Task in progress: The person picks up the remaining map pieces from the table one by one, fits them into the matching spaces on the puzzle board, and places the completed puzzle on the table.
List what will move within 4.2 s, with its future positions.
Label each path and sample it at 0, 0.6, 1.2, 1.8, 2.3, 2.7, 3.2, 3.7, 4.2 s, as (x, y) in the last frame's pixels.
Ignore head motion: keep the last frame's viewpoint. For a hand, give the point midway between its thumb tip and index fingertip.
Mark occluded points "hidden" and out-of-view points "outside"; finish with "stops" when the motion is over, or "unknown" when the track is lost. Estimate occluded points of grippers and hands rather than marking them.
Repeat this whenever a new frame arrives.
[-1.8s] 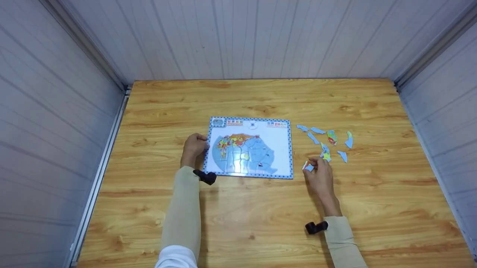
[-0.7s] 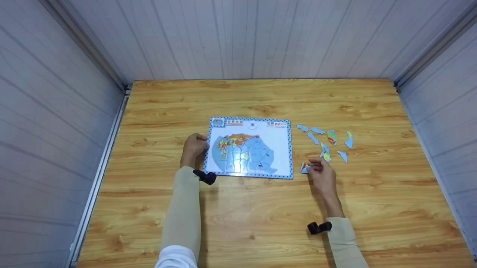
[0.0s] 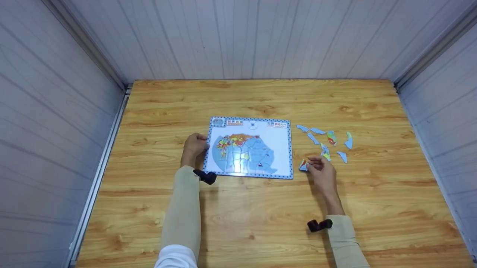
blue puzzle piece with red-orange tip: (303, 167) (301, 164) (297, 162) (289, 162) (281, 163) (277, 164) stops
right hand: (306, 160) (303, 158) (299, 156) (291, 155) (283, 156) (279, 158) (276, 159) stops

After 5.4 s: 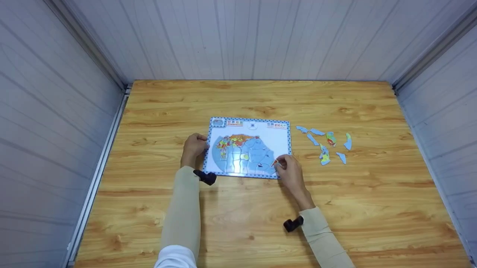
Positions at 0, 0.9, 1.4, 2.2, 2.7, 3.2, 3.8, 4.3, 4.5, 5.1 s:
right hand: (274, 161) (286, 154) (301, 152) (317, 151) (324, 153) (324, 154) (326, 155) (325, 155) (325, 155) (318, 152)

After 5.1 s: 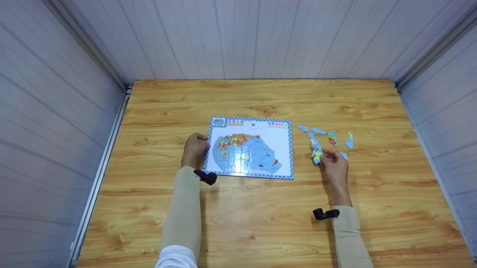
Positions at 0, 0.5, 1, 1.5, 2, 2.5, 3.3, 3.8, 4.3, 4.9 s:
large blue, yellow and green puzzle piece: (317, 152) (309, 150) (301, 150) (294, 151) (290, 153) (287, 153) (283, 153) (281, 154) stops
right hand: (319, 152) (312, 149) (304, 149) (297, 150) (292, 150) (290, 151) (286, 152) stops

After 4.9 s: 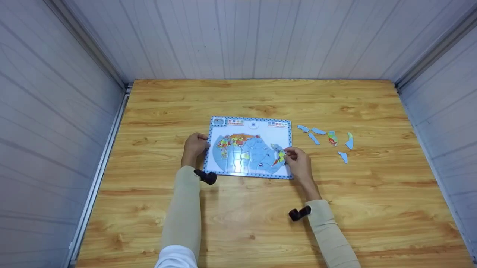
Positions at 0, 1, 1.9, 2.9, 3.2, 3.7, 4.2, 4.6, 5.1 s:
right hand: (282, 152) (280, 151) (279, 151) (276, 151) (279, 151) (279, 151) (283, 150) (288, 149) (297, 148)

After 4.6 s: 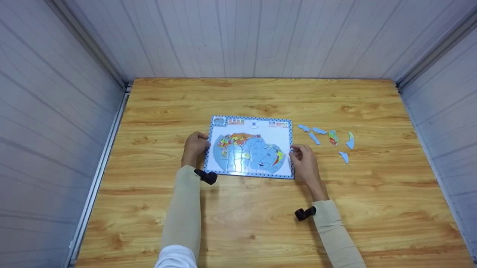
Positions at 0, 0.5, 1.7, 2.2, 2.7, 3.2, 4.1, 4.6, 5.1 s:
right hand: (289, 148) (297, 148) (319, 146) (327, 146) (332, 147) (336, 148) (347, 150) stops

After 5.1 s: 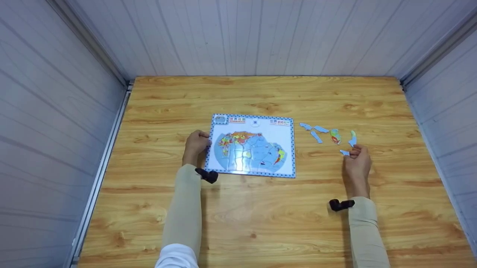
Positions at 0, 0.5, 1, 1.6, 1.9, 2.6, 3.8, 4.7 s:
plain light blue triangular puzzle piece: (346, 153) (345, 153) (343, 155) (339, 153) (332, 151) (320, 149) (301, 146) (288, 145)
right hand: (349, 150) (345, 150) (345, 150) (342, 148) (336, 147) (322, 143) (302, 139) (290, 139)

